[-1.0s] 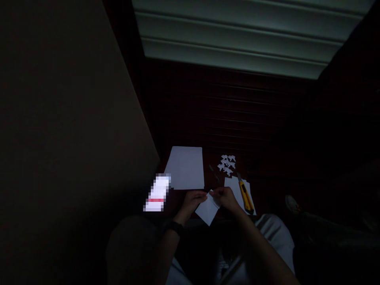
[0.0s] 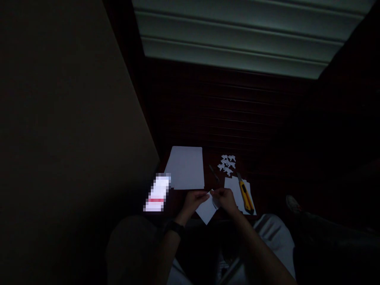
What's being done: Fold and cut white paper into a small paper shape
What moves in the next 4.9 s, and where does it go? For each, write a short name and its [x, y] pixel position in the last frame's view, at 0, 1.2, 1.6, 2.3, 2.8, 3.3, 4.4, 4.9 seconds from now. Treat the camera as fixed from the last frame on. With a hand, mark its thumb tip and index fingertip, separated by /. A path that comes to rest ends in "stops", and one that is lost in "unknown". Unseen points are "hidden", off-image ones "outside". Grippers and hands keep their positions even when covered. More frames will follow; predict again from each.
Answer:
small folded white paper: [207, 208] [207, 208] [207, 207] [208, 211] [208, 211] [207, 215] [198, 195] [212, 208]
left hand: [209, 196]/[210, 194] [208, 195]/[209, 195] [208, 195]/[208, 194] [210, 198]/[208, 199] [208, 197]/[207, 200] [211, 192]/[211, 197] [196, 181]/[196, 185] [208, 189]/[208, 193]
right hand: [213, 191]/[213, 195] [213, 196]/[214, 200] [214, 201]/[214, 201] [215, 205]/[216, 204] [214, 195]/[215, 202] [213, 198]/[217, 205] [227, 195]/[226, 199] [217, 190]/[218, 196]

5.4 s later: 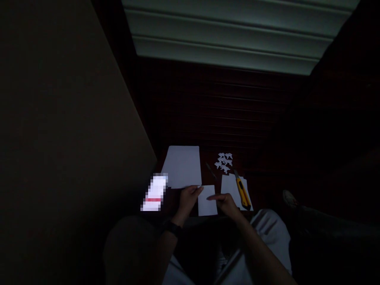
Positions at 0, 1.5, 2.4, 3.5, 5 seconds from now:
small folded white paper: [207, 201] [205, 194] [205, 192] [204, 206] [204, 194]
right hand: [215, 201]/[209, 198] [209, 200]/[206, 203] [209, 192]/[210, 194] [207, 201]/[205, 190] [210, 196]/[211, 182]

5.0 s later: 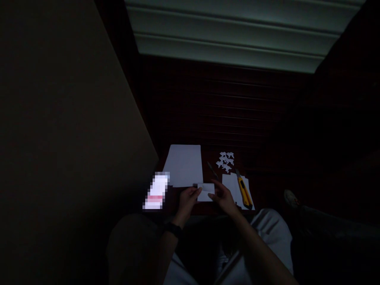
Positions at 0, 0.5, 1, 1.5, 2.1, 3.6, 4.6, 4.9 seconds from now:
small folded white paper: [205, 192] [205, 192] [208, 195] [209, 195] [209, 196] [209, 199] stops
left hand: [200, 190]/[201, 191] [201, 190]/[200, 191] [203, 193]/[202, 193] [205, 193]/[203, 193] [204, 195]/[203, 197] [210, 192]/[209, 188] stops
right hand: [212, 195]/[213, 181] [214, 193]/[211, 183] [214, 190]/[212, 185] [214, 193]/[211, 187] [215, 195]/[212, 187] [215, 193]/[213, 184] [215, 195]/[213, 187] [215, 192]/[215, 191]

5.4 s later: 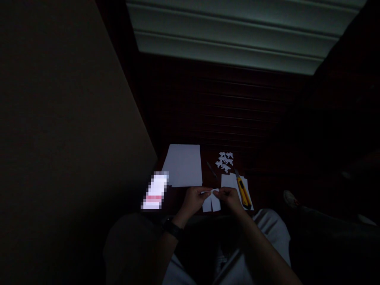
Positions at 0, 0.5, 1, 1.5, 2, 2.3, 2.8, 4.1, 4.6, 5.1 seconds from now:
small folded white paper: [211, 202] [211, 203] [210, 201] [209, 209] [207, 206] [198, 193] [207, 205] [209, 197] [206, 196] [207, 195]
left hand: [211, 192]/[213, 188] [210, 193]/[212, 189] [209, 192]/[211, 189] [213, 190]/[213, 195] [208, 187]/[207, 192] [196, 179]/[196, 183] [207, 188]/[207, 192] [207, 191]/[205, 187] [204, 189]/[204, 189] [198, 186]/[201, 186]
right hand: [216, 193]/[217, 195] [217, 191]/[216, 195] [216, 192]/[217, 199] [213, 197]/[218, 205] [217, 200]/[217, 208] [224, 197]/[222, 202] [212, 196]/[210, 199] [217, 191]/[217, 197] [211, 197]/[211, 194] [217, 196]/[216, 190]

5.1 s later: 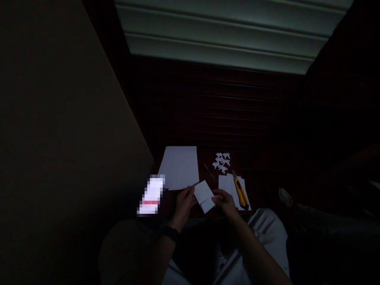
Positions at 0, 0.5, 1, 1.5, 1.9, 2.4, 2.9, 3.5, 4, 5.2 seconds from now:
small folded white paper: [204, 196] [205, 194] [204, 195] [204, 193] [207, 193] [209, 195] [208, 199] [209, 200] stops
left hand: [195, 188]/[198, 187] [202, 195]/[201, 193] [199, 193]/[199, 192] [195, 191]/[198, 189] [197, 193]/[199, 192] [201, 195]/[202, 194] [199, 193]/[201, 194] [200, 197]/[201, 196] stops
right hand: [214, 198]/[214, 191] [215, 200]/[215, 190] [215, 202]/[213, 193] [218, 202]/[217, 200] [223, 201]/[226, 199] [222, 187]/[219, 186] [213, 200]/[211, 193] [216, 201]/[211, 193] [219, 201]/[213, 194] [220, 202]/[214, 196]

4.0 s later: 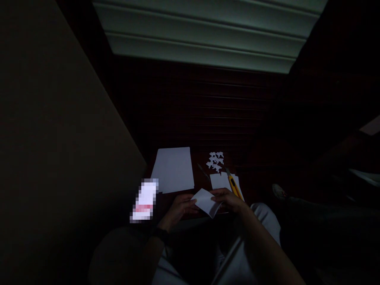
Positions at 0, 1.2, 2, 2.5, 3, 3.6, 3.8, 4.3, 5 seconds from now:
small folded white paper: [207, 203] [207, 203] [206, 200] [204, 203] [199, 196] [202, 196] stops
left hand: [196, 200]/[200, 198] [196, 199]/[199, 197] [195, 199]/[198, 195] [192, 194]/[194, 188] [198, 194]/[196, 193] [200, 192]/[196, 184] [200, 193]/[198, 187] [205, 193]/[203, 187] [202, 199]/[203, 189]
right hand: [215, 200]/[209, 194] [215, 201]/[210, 196] [215, 200]/[210, 193] [213, 199]/[209, 197] [208, 199]/[206, 194] [209, 194]/[207, 193] [208, 195]/[207, 193] [210, 191]/[208, 192] [206, 195]/[208, 196]

